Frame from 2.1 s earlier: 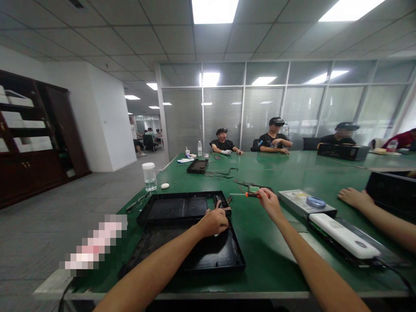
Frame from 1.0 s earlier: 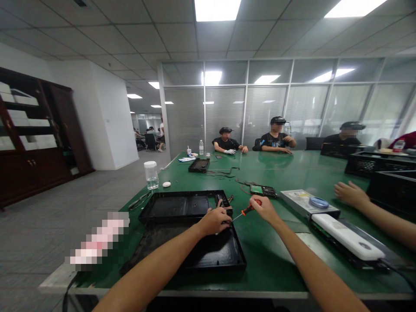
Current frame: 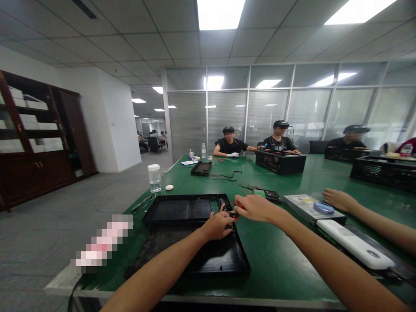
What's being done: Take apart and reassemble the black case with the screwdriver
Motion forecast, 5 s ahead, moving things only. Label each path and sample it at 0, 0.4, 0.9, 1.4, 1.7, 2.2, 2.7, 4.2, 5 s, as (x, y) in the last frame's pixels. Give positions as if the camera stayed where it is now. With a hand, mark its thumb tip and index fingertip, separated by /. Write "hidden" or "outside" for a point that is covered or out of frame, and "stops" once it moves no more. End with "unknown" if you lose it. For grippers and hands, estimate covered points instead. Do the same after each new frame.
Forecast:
orange and black screwdriver: (237, 215) (254, 213) (267, 197) (238, 249) (246, 279) (247, 268) hidden (239, 222) (246, 211)
black case half with ribbon cables: (188, 209) (188, 209) (188, 209) (187, 208) (188, 209) (189, 206) (190, 226) (189, 241) (186, 243)
black case half with small circuit board: (190, 250) (190, 250) (190, 250) (190, 250) (190, 254) (192, 248) (199, 198) (200, 205) (200, 205)
left hand: (231, 232)/(233, 228) (231, 229)/(238, 222) (235, 241)/(243, 227) (223, 219)/(224, 207) (207, 224)/(207, 216) (201, 219)/(203, 214) (202, 253)/(202, 246) (210, 215)/(210, 215) (228, 225)/(230, 225)
right hand: (234, 207)/(239, 207) (262, 203)/(260, 209) (272, 198)/(270, 202) (243, 250)/(241, 250) (252, 285)/(246, 281) (250, 273)/(250, 272) (239, 219)/(234, 208) (238, 226)/(244, 232) (243, 214)/(245, 218)

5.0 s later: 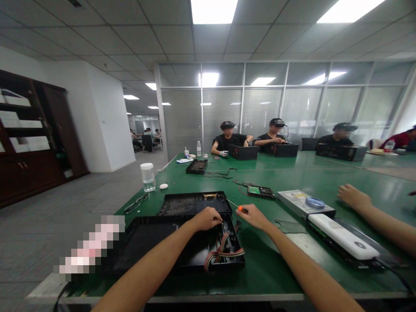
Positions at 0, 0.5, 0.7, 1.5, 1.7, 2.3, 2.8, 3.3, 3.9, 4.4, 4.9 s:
orange and black screwdriver: (240, 209) (244, 212) (237, 209) (237, 210) (236, 210) (234, 212) (234, 213) (224, 214) (225, 208) (240, 202) (254, 197)
left hand: (221, 223)/(223, 223) (218, 225)/(223, 224) (219, 224)/(223, 224) (220, 224)/(223, 224) (220, 224)/(224, 223) (219, 224)/(223, 223) (219, 225)/(223, 225) (220, 225)/(223, 225) (219, 225)/(222, 225) (220, 222)/(222, 223) (202, 226)/(203, 226)
right hand: (237, 212)/(239, 216) (248, 196)/(248, 202) (246, 198)/(245, 202) (245, 200)/(244, 203) (244, 202)/(243, 204) (240, 205)/(240, 207) (238, 206)/(241, 209) (219, 205)/(231, 206) (223, 197)/(230, 201) unknown

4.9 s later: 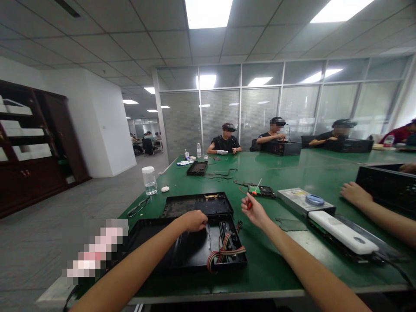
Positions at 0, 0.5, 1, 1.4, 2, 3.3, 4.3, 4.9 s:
orange and black screwdriver: (252, 197) (242, 277) (238, 249) (238, 230) (237, 210) (237, 208) (234, 200) (238, 211)
black case half with ribbon cables: (183, 244) (183, 247) (186, 237) (182, 207) (181, 211) stops
black case half with small circuit board: (197, 205) (196, 207) (193, 199) (189, 227) (182, 250) stops
left hand: (204, 227)/(204, 227) (202, 217)/(201, 208) (199, 211)/(201, 208) (193, 249)/(192, 246) (207, 258)/(205, 250) (226, 227)/(225, 229) (223, 228)/(226, 228) (222, 229)/(227, 221)
right hand: (245, 196)/(246, 203) (248, 277)/(240, 271) (239, 253)/(239, 250) (228, 212)/(224, 209) (235, 211)/(237, 213) (233, 211)/(236, 215) (240, 209)/(237, 203) (245, 199)/(244, 203)

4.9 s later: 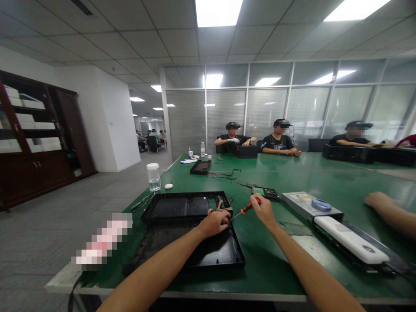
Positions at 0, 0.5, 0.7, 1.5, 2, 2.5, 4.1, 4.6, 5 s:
orange and black screwdriver: (244, 211) (240, 212) (236, 209) (232, 212) (249, 203) (260, 201) (258, 206) (241, 213) (244, 207)
black case half with ribbon cables: (187, 207) (187, 207) (187, 207) (187, 207) (187, 207) (187, 207) (185, 240) stops
left hand: (227, 227)/(232, 220) (228, 227)/(232, 221) (227, 227)/(232, 221) (226, 228)/(230, 223) (227, 226)/(231, 223) (232, 232)/(233, 231) (193, 274)/(198, 269) (202, 218)/(208, 213) (206, 224)/(209, 221)
right hand: (251, 199)/(250, 203) (242, 204)/(247, 207) (235, 207)/(237, 204) (230, 204)/(237, 202) (259, 198)/(258, 205) (247, 204)/(250, 207) (257, 206)/(254, 206) (238, 214)/(244, 221) (241, 209)/(245, 216)

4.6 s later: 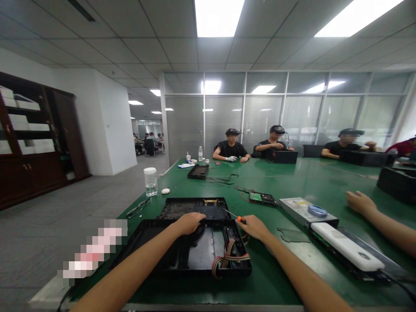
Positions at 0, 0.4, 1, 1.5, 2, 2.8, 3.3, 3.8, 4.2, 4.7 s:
orange and black screwdriver: (240, 219) (242, 214) (239, 220) (238, 219) (243, 217) (243, 217) (243, 217) (239, 203) (242, 217) (237, 220)
left hand: (200, 225)/(206, 220) (205, 231)/(208, 229) (204, 229)/(203, 231) (212, 227)/(213, 226) (227, 228)/(228, 228) (226, 229)/(228, 229) (224, 229)/(228, 231) (224, 231)/(227, 230) stops
right hand: (237, 221)/(242, 228) (240, 216)/(244, 223) (235, 222)/(240, 230) (234, 223)/(239, 230) (239, 219)/(245, 227) (239, 219)/(245, 227) (239, 219)/(245, 227) (249, 207)/(249, 208) (250, 206)/(249, 211) (241, 212)/(244, 216)

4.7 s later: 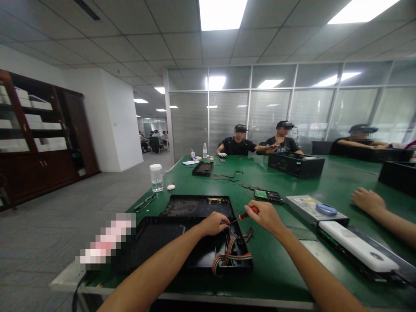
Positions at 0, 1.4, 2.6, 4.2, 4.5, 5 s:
orange and black screwdriver: (242, 216) (226, 211) (252, 198) hidden (246, 220) (242, 214)
black case half with ribbon cables: (188, 243) (188, 243) (188, 243) hidden (191, 205) (191, 205)
black case half with small circuit board: (198, 206) (198, 206) (198, 206) (194, 222) (191, 243) (192, 243)
left hand: (227, 227)/(231, 227) (225, 229)/(227, 228) (224, 223)/(226, 225) (205, 246)/(208, 244) (201, 273)/(204, 272) (208, 223)/(209, 216)
right hand: (246, 208)/(249, 212) (221, 201)/(231, 199) (258, 201)/(256, 205) unknown

